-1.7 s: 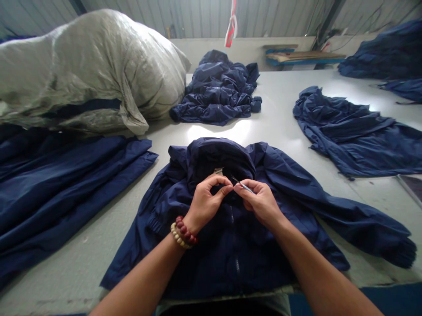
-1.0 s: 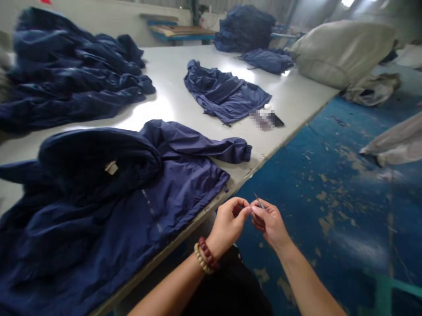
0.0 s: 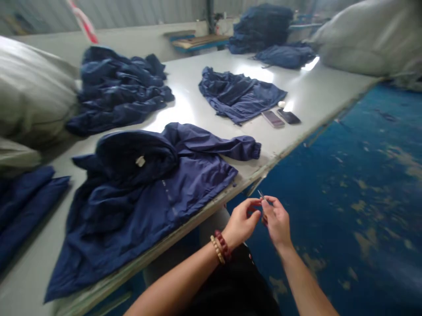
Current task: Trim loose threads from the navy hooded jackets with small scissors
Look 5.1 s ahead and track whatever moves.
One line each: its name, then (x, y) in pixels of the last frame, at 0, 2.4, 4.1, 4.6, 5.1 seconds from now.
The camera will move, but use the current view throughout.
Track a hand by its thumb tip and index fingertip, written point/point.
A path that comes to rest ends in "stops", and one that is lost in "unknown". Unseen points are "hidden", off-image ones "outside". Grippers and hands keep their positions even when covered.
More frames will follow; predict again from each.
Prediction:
navy hooded jacket: (145, 193) (135, 160) (159, 170) (150, 172) (144, 179)
left hand: (259, 213)/(263, 204) (132, 190)/(133, 183) (188, 131)/(187, 130) (173, 165)/(167, 151) (156, 168)/(159, 161)
right hand: (257, 200)/(256, 197) (116, 94)/(109, 86) (232, 68)/(226, 69) (61, 69)/(66, 78) (73, 159)/(82, 163)

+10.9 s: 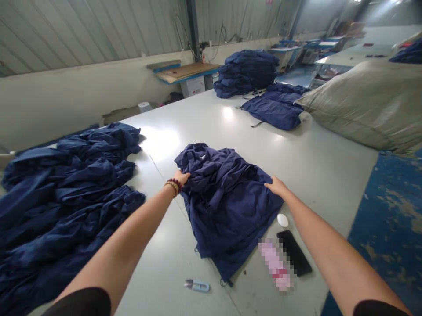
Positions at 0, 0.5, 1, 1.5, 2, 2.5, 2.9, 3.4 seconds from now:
small thread scissors: (198, 285) (198, 285) (198, 285) (198, 285) (198, 285) outside outside outside
left hand: (189, 163)/(185, 160) (196, 217)/(189, 202) outside outside outside outside outside outside
right hand: (265, 183)/(268, 180) (247, 199)/(260, 186) outside/(181, 292) outside outside outside outside outside

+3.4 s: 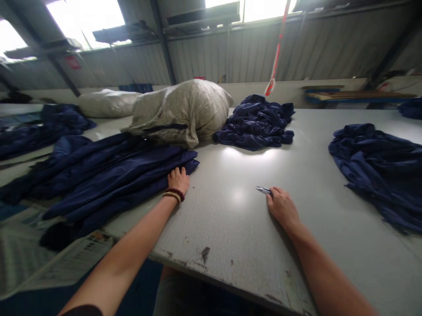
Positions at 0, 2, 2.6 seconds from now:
small thread scissors: (266, 190) (279, 135) (266, 181)
navy hooded jacket: (122, 180) (210, 167) (244, 205)
right hand: (269, 195)/(268, 190) (254, 131)/(251, 129) (263, 182)/(261, 181)

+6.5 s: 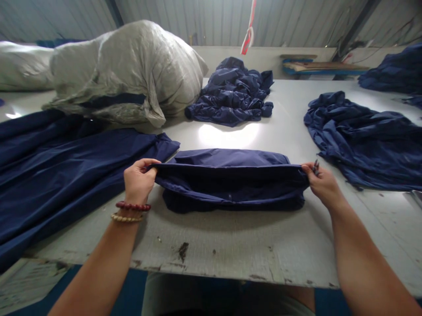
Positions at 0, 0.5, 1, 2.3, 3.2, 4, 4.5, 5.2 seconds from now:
small thread scissors: (316, 168) (321, 169) (325, 168) (331, 171) (319, 201) (303, 203) (310, 202) (303, 205)
navy hooded jacket: (232, 181) (226, 180) (225, 182) (223, 181) (218, 181) stops
left hand: (160, 168)/(160, 163) (232, 203)/(240, 198) (256, 206)/(258, 204) (256, 212)/(258, 192) (291, 209)/(288, 205) (284, 197)/(283, 200) (294, 208)/(291, 204) (289, 199)/(287, 200)
right hand: (300, 166)/(299, 172) (312, 163)/(303, 166) (309, 163)/(306, 165) (308, 168)/(309, 172) (305, 196)/(298, 200) (302, 204)/(301, 204) (308, 200)/(308, 205) (303, 207)/(301, 206)

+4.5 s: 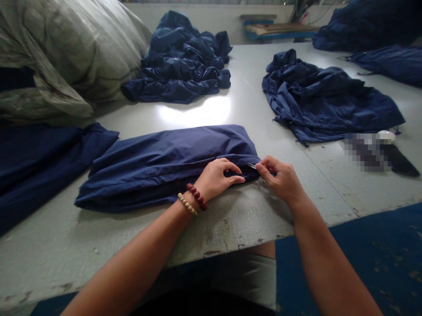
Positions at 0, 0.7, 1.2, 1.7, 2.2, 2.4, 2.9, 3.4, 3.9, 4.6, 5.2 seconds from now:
small thread scissors: (258, 168) (252, 172) (249, 177) (248, 177) (282, 170) (282, 169) (352, 273) outside outside (269, 164) (293, 171)
navy hooded jacket: (168, 167) (168, 166) (169, 166) (169, 166) (171, 166) (166, 166) (174, 171) (174, 171) (174, 171) (178, 165) (176, 169)
left hand: (244, 177)/(242, 174) (239, 170)/(238, 171) (238, 170)/(237, 172) (238, 170)/(237, 172) (241, 164)/(237, 168) (247, 163)/(242, 166) (356, 281)/(333, 273) outside outside/(349, 305) (77, 205)/(87, 204) (49, 213)/(68, 200)
right hand: (255, 166)/(257, 171) (251, 174)/(252, 174) (247, 178)/(249, 178) (245, 178)/(249, 178) (268, 162)/(272, 162) (267, 164)/(263, 165) (334, 271)/(317, 272) outside (332, 299)/(311, 280) (267, 168)/(265, 162) (280, 171)/(279, 165)

